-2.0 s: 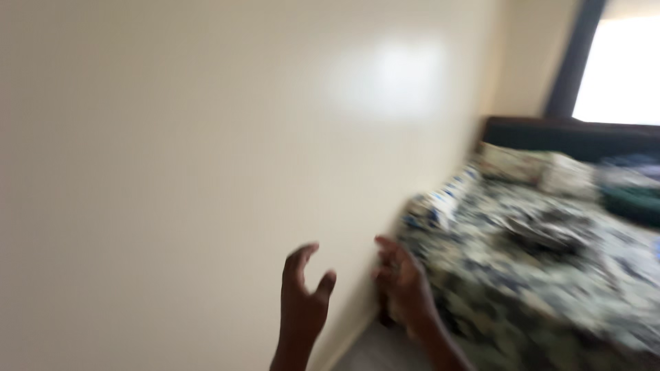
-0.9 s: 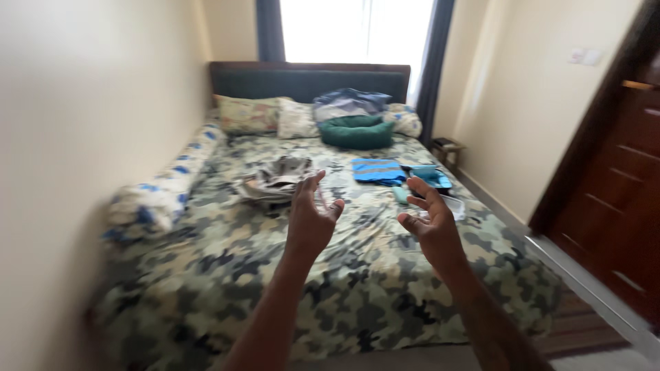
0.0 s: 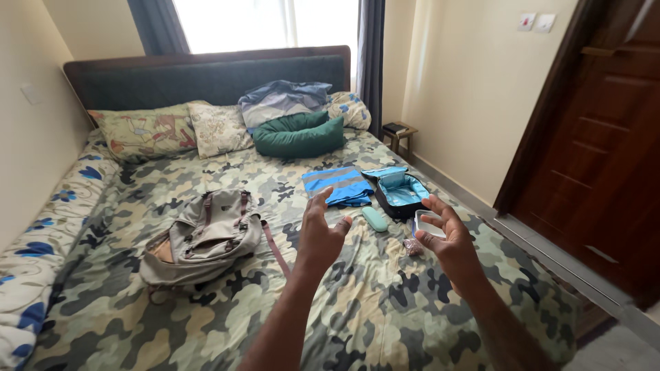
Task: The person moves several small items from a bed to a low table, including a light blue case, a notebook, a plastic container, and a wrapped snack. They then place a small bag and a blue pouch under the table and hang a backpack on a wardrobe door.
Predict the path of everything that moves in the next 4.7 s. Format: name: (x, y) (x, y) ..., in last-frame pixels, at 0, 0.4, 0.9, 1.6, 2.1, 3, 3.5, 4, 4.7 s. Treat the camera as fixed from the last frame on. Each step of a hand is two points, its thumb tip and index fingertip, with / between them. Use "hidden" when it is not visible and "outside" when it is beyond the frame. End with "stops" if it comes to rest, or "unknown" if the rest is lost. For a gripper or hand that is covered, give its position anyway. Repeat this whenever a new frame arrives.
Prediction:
mint green glasses case: (374, 218) (374, 218) (374, 218) (369, 218) (352, 189) (370, 156) (370, 160) (373, 163) (282, 240)
left hand: (350, 217)/(331, 186) (367, 172)/(352, 154) (362, 172)/(349, 160) (344, 188)/(334, 179) (347, 180)/(337, 172) (373, 156)/(355, 150) (372, 145)/(359, 147) (382, 168)/(369, 154) (262, 271)/(243, 251)
right hand: (417, 231)/(427, 197) (398, 175)/(401, 154) (380, 187)/(382, 174) (368, 224)/(376, 210) (353, 185)/(350, 182) (388, 136)/(380, 139) (394, 151)/(377, 154) (396, 147)/(387, 134) (298, 201)/(276, 217)

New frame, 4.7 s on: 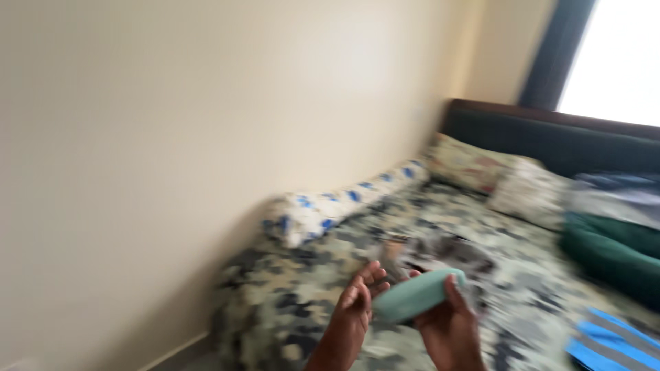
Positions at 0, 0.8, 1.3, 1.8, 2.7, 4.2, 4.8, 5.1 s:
mint green glasses case: (418, 295) outside hidden hidden hidden outside hidden hidden
left hand: (363, 281)/(377, 265) outside unknown
right hand: (453, 276)/(426, 271) outside unknown

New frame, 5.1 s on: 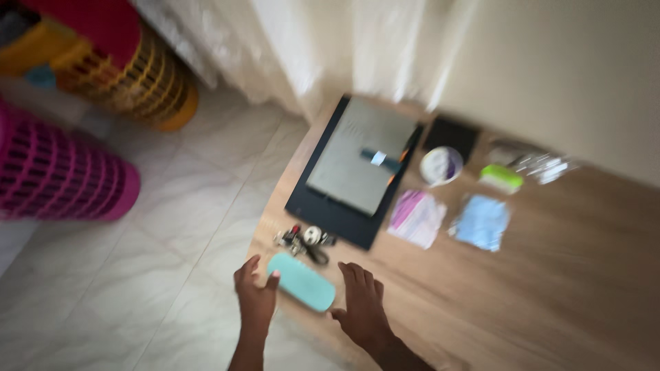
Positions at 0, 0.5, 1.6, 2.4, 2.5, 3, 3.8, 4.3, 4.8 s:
left hand: (279, 273)/(258, 257) (478, 299)/(402, 162) unknown
right hand: (328, 316)/(342, 264) outside unknown

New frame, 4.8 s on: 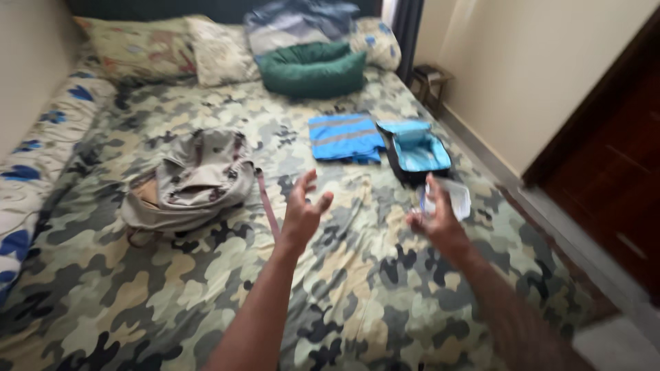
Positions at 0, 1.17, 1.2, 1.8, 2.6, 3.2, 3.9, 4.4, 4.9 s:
clear plastic container: (454, 200) (454, 200) (454, 200) (454, 200) (453, 195) (458, 207) (402, 199) outside outside
clear lid with blue rim: (449, 198) (449, 198) (449, 198) (449, 198) (451, 197) (459, 210) (405, 204) outside outside
small wrapped reddish snack: (421, 216) (421, 216) (421, 216) (430, 207) (406, 189) stops
left hand: (332, 193)/(315, 171) (449, 159)/(433, 148) (449, 161)/(434, 150) (436, 198)/(432, 187) (442, 191)/(425, 185) (438, 204)/(431, 191) (383, 217)/(368, 200) outside unknown
right hand: (411, 208)/(430, 172) (485, 162)/(494, 144) (485, 164)/(493, 147) (472, 186)/(479, 176) (464, 199)/(475, 198) (478, 211)/(476, 200) (430, 202)/(409, 185) outside outside

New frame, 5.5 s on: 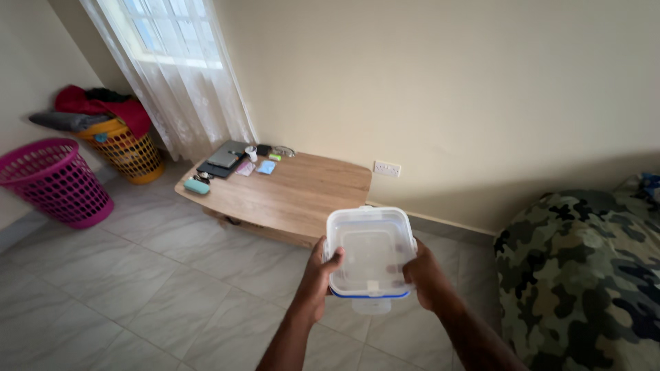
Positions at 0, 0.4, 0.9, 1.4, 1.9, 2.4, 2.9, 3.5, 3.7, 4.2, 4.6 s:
clear plastic container: (370, 250) (410, 247) outside hidden hidden hidden hidden hidden hidden hidden hidden
clear lid with blue rim: (370, 260) (408, 259) outside hidden outside outside outside hidden outside (596, 257) (426, 178)
left hand: (344, 250)/(338, 237) (372, 256)/(380, 252) outside unknown
right hand: (408, 275)/(394, 240) (443, 278)/(438, 237) outside unknown

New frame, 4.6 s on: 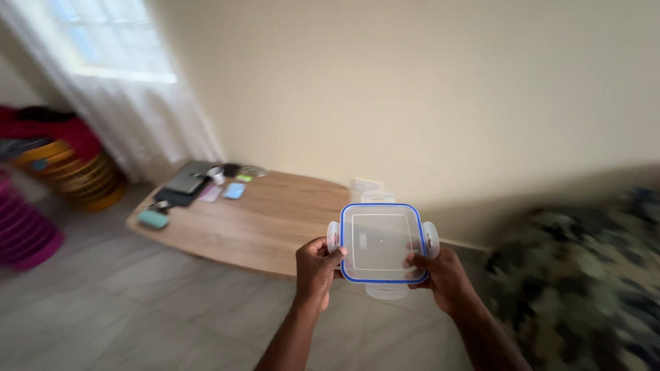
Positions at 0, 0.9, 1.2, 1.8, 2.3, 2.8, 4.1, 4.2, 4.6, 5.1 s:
clear lid with blue rim: (383, 243) (242, 173) (260, 151) (272, 156) (287, 165) (288, 168) (184, 57) (184, 57) hidden hidden
left hand: (345, 247)/(344, 241) (218, 182)/(218, 181) (245, 163)/(244, 163) (255, 160)/(258, 159) (273, 169)/(276, 167) (274, 172)/(277, 170) (262, 58)/(271, 51) (271, 56)/(282, 48) (361, 84)/(379, 72) outside
right hand: (412, 253)/(408, 249) (265, 179)/(265, 179) (288, 163)/(286, 165) (289, 165)/(294, 164) (302, 176)/(305, 174) (303, 176)/(305, 174) (282, 69)/(309, 69) (290, 71)/(321, 71) (381, 126)/(427, 131) outside

